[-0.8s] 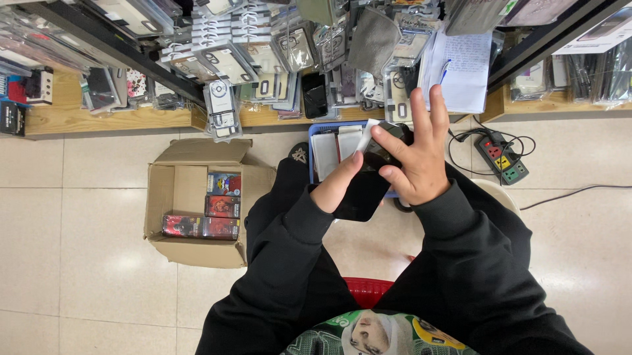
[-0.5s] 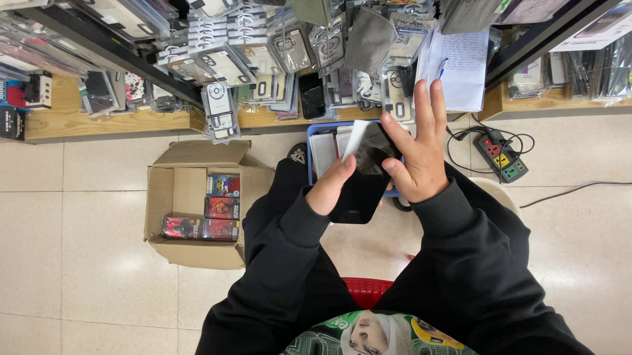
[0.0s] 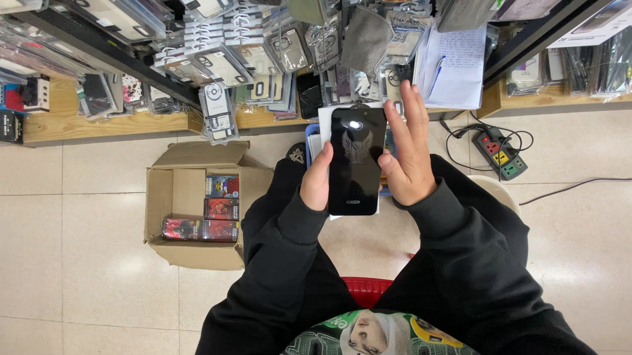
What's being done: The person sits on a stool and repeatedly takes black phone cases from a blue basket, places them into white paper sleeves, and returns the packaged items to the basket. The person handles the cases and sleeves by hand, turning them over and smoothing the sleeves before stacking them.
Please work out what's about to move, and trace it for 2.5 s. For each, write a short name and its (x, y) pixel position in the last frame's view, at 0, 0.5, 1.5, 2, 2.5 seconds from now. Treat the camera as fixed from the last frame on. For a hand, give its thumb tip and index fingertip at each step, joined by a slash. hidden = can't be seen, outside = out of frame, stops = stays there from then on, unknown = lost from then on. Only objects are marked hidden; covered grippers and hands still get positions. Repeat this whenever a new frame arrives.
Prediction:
black phone case with white paper sleeve: (354, 161) (323, 139) (295, 134) (287, 135) (293, 134)
left hand: (329, 159)/(350, 134) (302, 138)/(328, 115) (262, 134)/(310, 110) (254, 133)/(292, 112) (259, 131)/(303, 112)
right hand: (381, 163)/(384, 107) (373, 173)/(351, 135) (329, 233)/(310, 190) (348, 203)/(333, 164) (339, 212)/(327, 170)

